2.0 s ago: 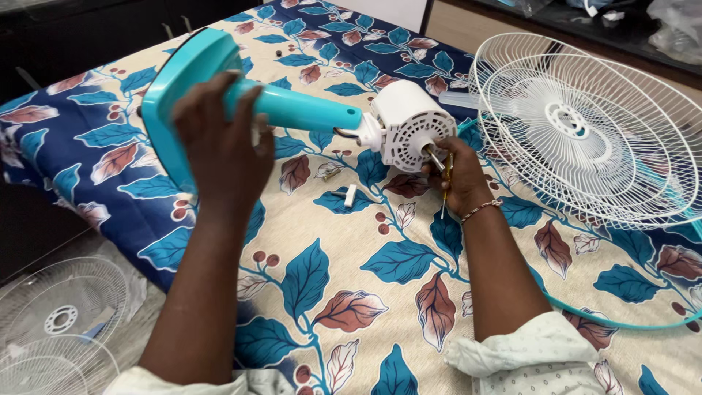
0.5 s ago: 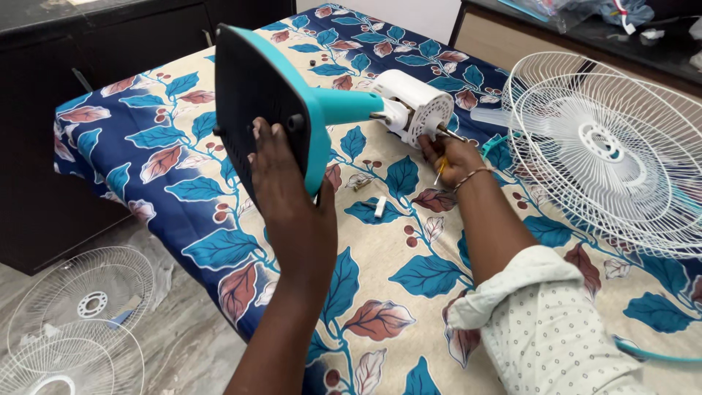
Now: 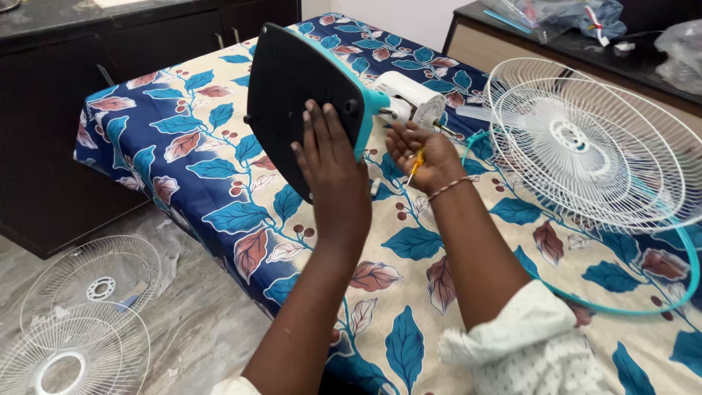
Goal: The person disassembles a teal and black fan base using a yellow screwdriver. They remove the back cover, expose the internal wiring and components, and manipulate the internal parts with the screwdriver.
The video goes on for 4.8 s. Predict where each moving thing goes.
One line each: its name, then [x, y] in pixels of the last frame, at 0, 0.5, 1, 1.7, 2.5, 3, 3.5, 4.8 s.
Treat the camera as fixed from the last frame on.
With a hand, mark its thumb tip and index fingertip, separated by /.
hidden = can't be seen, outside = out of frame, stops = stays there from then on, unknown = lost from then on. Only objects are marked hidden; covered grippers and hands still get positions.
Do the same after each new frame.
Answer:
teal and black fan body: [318, 110] [343, 133] [391, 141] [408, 152] [400, 138] [391, 127] [371, 117] [365, 124]
yellow screwdriver: [416, 166] [431, 146] [479, 143] [475, 182] [460, 186] [453, 210] [438, 210] [408, 224]
small silver screw: hidden hidden [422, 204] [442, 205] [423, 200] [419, 193] [401, 192] [395, 191]
small silver screw: hidden [269, 160] hidden hidden hidden [314, 160] [295, 145] [292, 142]
left hand: [365, 158]/[326, 107] [401, 192]/[379, 152] [351, 195]/[327, 170] [353, 188]/[337, 171] [343, 159]/[338, 164] [396, 181]/[378, 169] [382, 168]/[380, 156] [376, 165]/[382, 157]
right hand: [411, 133]/[404, 124] [389, 134]/[394, 135] [446, 132]/[459, 121] [455, 167]/[459, 167] [448, 169]/[438, 179] [461, 162]/[436, 167] [468, 170]/[431, 184] [414, 220]/[394, 223]

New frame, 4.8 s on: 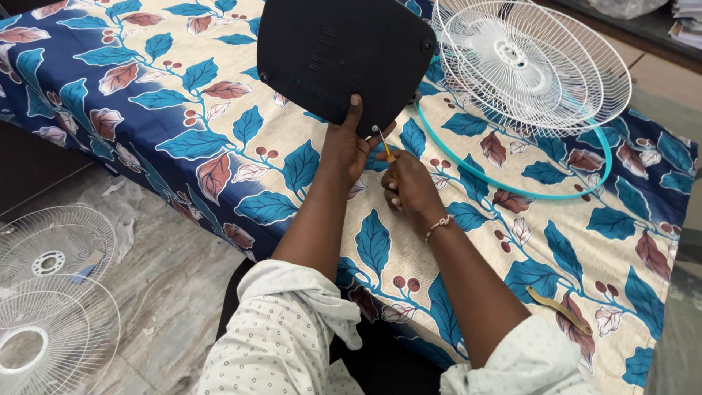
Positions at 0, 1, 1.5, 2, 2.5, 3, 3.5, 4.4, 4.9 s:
teal and black fan body: [342, 55] [343, 60] [347, 59] [345, 61] [345, 66] [349, 65] stops
yellow screwdriver: [391, 159] [382, 172] [379, 154] [379, 149] [385, 165] [378, 153] [384, 171] [384, 157] [383, 168]
right hand: [397, 154]/[376, 160] [381, 156]/[368, 158] [378, 150]/[371, 143] [379, 173]/[381, 141] [388, 153]/[376, 148] [372, 147]/[372, 150] [374, 142]/[371, 143] [388, 147]/[371, 144] [380, 148]/[372, 149]

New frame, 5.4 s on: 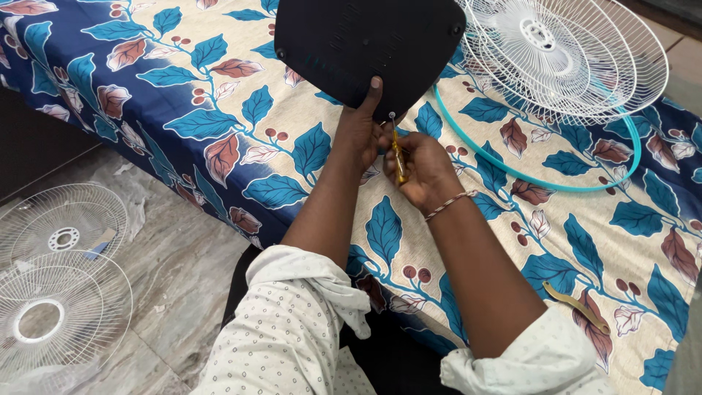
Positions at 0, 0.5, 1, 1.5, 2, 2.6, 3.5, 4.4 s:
yellow screwdriver: [397, 156] [404, 146] [393, 156] [381, 152] [399, 171] [393, 160] [391, 157] [396, 146]
right hand: [397, 134]/[384, 130] [406, 126]/[392, 129] [385, 132]/[380, 132] [387, 135]/[378, 132] [383, 139]/[394, 146] [390, 110]/[387, 126] stops

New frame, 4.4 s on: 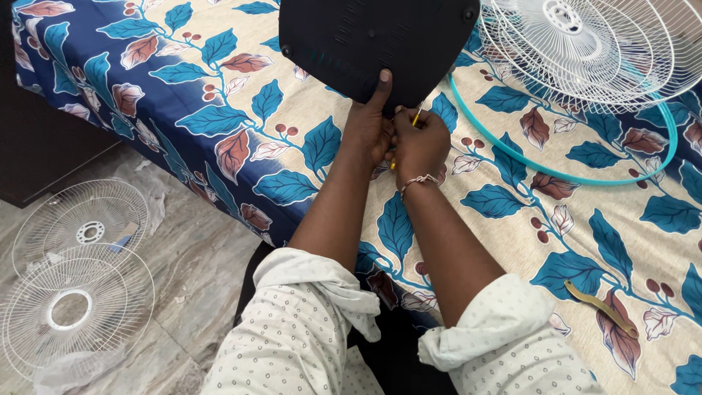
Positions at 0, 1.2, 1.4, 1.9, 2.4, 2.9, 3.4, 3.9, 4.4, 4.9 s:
yellow screwdriver: [406, 139] [409, 135] [410, 131] [413, 132] [417, 133] [421, 131] [425, 131] [439, 128] [466, 125] [485, 127]
small silver screw: hidden hidden hidden hidden [406, 113] [409, 111] [411, 110] [412, 115] [427, 122] [443, 128]
right hand: [398, 103]/[399, 116] [392, 103]/[398, 120] [396, 105]/[395, 123] [397, 109]/[403, 120] [398, 112]/[407, 121] [399, 111]/[412, 117] [399, 113]/[416, 109] [410, 117]/[425, 111] [439, 129]/[446, 116] [464, 105]/[466, 93]

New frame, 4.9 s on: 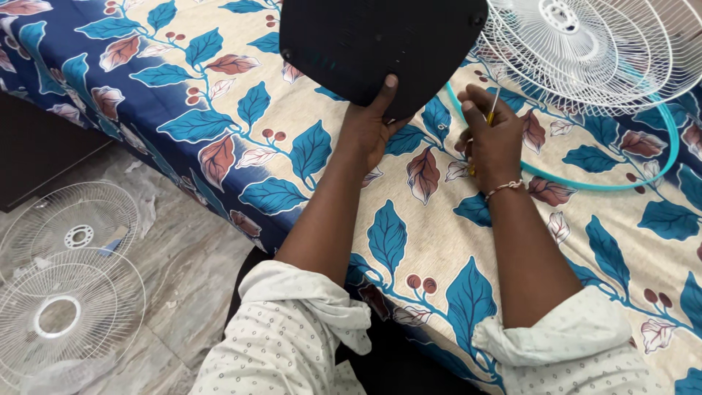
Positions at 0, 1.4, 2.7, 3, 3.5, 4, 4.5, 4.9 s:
teal and black fan body: [380, 42] [414, 43] [409, 54] stops
yellow screwdriver: [486, 126] [466, 130] [349, 148] [353, 147] [357, 146] [349, 142] [342, 156] [343, 138]
small silver screw: [287, 54] hidden [326, 112] stops
left hand: [391, 78]/[387, 81] [330, 72]/[339, 60] [327, 71]/[344, 64] stops
right hand: [464, 103]/[466, 90] [448, 101]/[448, 98] [355, 149]/[339, 129] [360, 148]/[343, 132] [365, 139]/[353, 139] [358, 145]/[354, 144] [350, 151]/[331, 142] [346, 134]/[332, 133]

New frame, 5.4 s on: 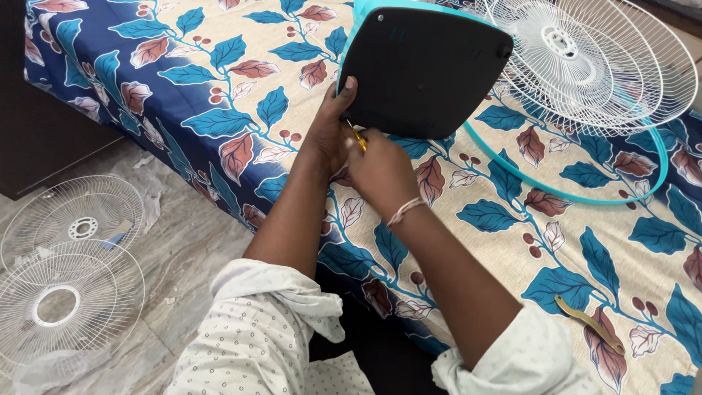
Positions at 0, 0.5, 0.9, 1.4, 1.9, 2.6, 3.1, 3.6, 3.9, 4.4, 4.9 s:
yellow screwdriver: [360, 143] [362, 154] [353, 142] [361, 158] [364, 159] [364, 165] [360, 156] [368, 159] [365, 164] [372, 162] [364, 164]
left hand: [349, 78]/[360, 78] [346, 85]/[364, 86] [342, 86]/[362, 84] [347, 84]/[369, 84] [346, 83]/[368, 85] [350, 87]/[373, 86] [349, 82]/[369, 92] [347, 87]/[364, 83] stops
right hand: [350, 140]/[359, 140] [358, 137]/[350, 139] [359, 157]/[367, 148] [351, 150]/[346, 157] [362, 143]/[354, 149] [350, 146]/[336, 142] [358, 137]/[354, 141] [360, 134]/[351, 137] [339, 136]/[338, 134] [357, 133]/[347, 134] [358, 142]/[349, 137]

